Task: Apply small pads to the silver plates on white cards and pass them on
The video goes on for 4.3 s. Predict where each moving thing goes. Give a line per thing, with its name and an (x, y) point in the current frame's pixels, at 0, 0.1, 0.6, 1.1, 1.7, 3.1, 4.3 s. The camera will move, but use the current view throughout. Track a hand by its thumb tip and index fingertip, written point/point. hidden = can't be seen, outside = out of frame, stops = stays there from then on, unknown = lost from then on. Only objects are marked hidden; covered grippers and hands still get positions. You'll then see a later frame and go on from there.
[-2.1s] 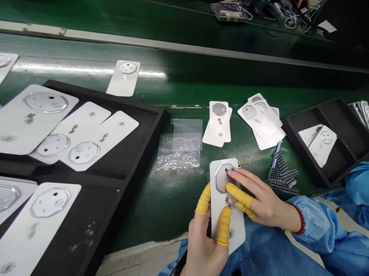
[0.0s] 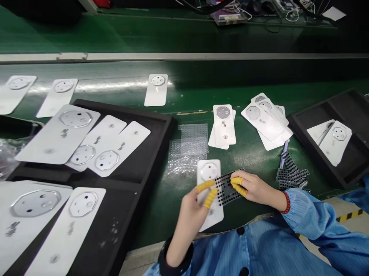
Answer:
white card with silver plate: (210, 195) (190, 196) (237, 202) (241, 208) (244, 213) (347, 138) (342, 144)
clear sheet of small black pads: (231, 187) (231, 184) (239, 163) (239, 163) (239, 163) (239, 163) (235, 178)
left hand: (216, 190)/(213, 183) (197, 191)/(178, 174) (240, 209)/(218, 177) (243, 213)/(221, 182) (253, 223)/(232, 186) (227, 181)/(219, 161) (239, 183)/(226, 167)
right hand: (236, 186)/(232, 186) (239, 182)/(236, 182) (240, 187)/(235, 188) (242, 211)/(233, 192) (252, 217)/(239, 194) (353, 133)/outside (244, 182)/(238, 181)

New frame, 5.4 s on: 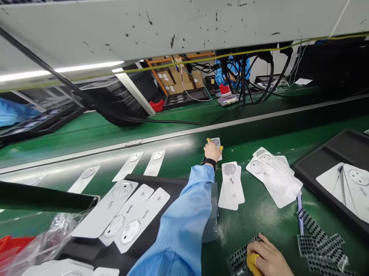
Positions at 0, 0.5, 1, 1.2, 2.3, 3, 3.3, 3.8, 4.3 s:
clear sheet of small black pads: (245, 261) (245, 264) (254, 264) (254, 264) (254, 264) (251, 263) (250, 263) (251, 255) (252, 251)
white card with silver plate: (215, 149) (219, 146) (216, 162) (236, 221) outside outside (189, 271) outside outside
left hand: (221, 146)/(216, 142) (219, 147)/(214, 145) (221, 161)/(220, 158) (236, 217)/(231, 199) outside/(244, 257) outside/(230, 246) (198, 269)/(194, 249) (249, 266)/(255, 273) outside
right hand: (251, 263)/(253, 268) (256, 259)/(248, 251) (264, 232)/(263, 231) (275, 233)/(269, 236) outside/(258, 266) (274, 268)/(255, 254) (259, 273)/(250, 263) outside/(250, 263) (258, 269)/outside

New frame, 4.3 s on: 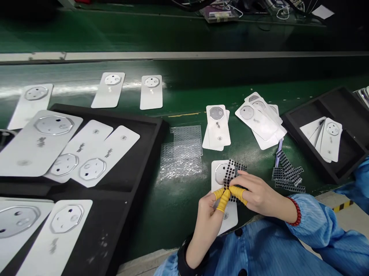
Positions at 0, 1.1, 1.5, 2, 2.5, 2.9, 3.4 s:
clear sheet of small black pads: (234, 180) (229, 185) (223, 177) stops
white card with silver plate: (224, 197) (194, 205) (231, 212) (237, 213) (241, 218) (241, 218) (238, 209)
left hand: (227, 200)/(232, 203) (201, 200)/(193, 180) (233, 212)/(218, 184) (242, 218)/(221, 185) (243, 222)/(224, 187) (240, 226)/(223, 192) (242, 210)/(233, 183)
right hand: (239, 191)/(237, 198) (233, 186)/(229, 188) (240, 194)/(230, 188) (240, 213)/(230, 199) (241, 214)/(235, 199) (239, 213)/(232, 200) (245, 193)/(236, 181)

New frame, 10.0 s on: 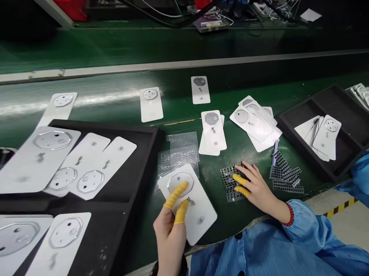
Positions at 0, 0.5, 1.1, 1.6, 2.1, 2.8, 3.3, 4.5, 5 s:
clear sheet of small black pads: (235, 183) (229, 189) (231, 189) (232, 192) (231, 184) stops
white card with silver plate: (188, 203) (227, 207) (227, 207) (227, 207) (217, 219) (243, 226) (248, 229) hidden (334, 142)
white card with silver plate: (201, 90) (201, 90) (201, 90) (201, 90) (201, 90) (201, 90) (201, 90) (201, 90) (251, 76)
left hand: (188, 195)/(179, 183) (230, 191)/(230, 190) (232, 200)/(233, 198) (229, 196)/(231, 192) (218, 205)/(208, 187) (241, 217)/(239, 220) (246, 222)/(244, 217) unknown
right hand: (237, 186)/(232, 176) (238, 191)/(232, 187) (234, 194)/(237, 198) (231, 189)/(227, 188) (243, 178)/(240, 176) (251, 210)/(236, 202) (245, 204)/(236, 200) unknown

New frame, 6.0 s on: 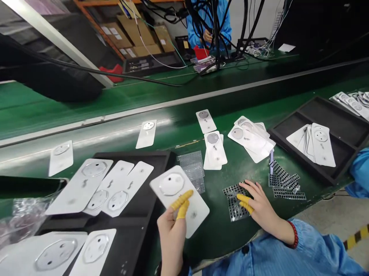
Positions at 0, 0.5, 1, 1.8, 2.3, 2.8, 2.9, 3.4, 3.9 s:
white card with silver plate: (180, 201) (229, 202) (229, 202) (232, 216) (236, 223) (212, 213) (194, 216) (222, 205) (229, 204)
left hand: (192, 198)/(188, 191) (233, 196)/(235, 193) (235, 203)/(238, 197) (235, 217)/(220, 196) (238, 219)/(223, 196) (216, 210)/(188, 194) (207, 209)/(193, 197) (225, 198)/(225, 192) (231, 193)/(234, 194)
right hand: (243, 201)/(236, 196) (242, 201)/(237, 197) (244, 198)/(237, 199) (239, 204)/(231, 204) (244, 214)/(233, 208) (242, 203)/(234, 190) (244, 200)/(238, 189) (249, 195)/(240, 193) (252, 190)/(244, 195)

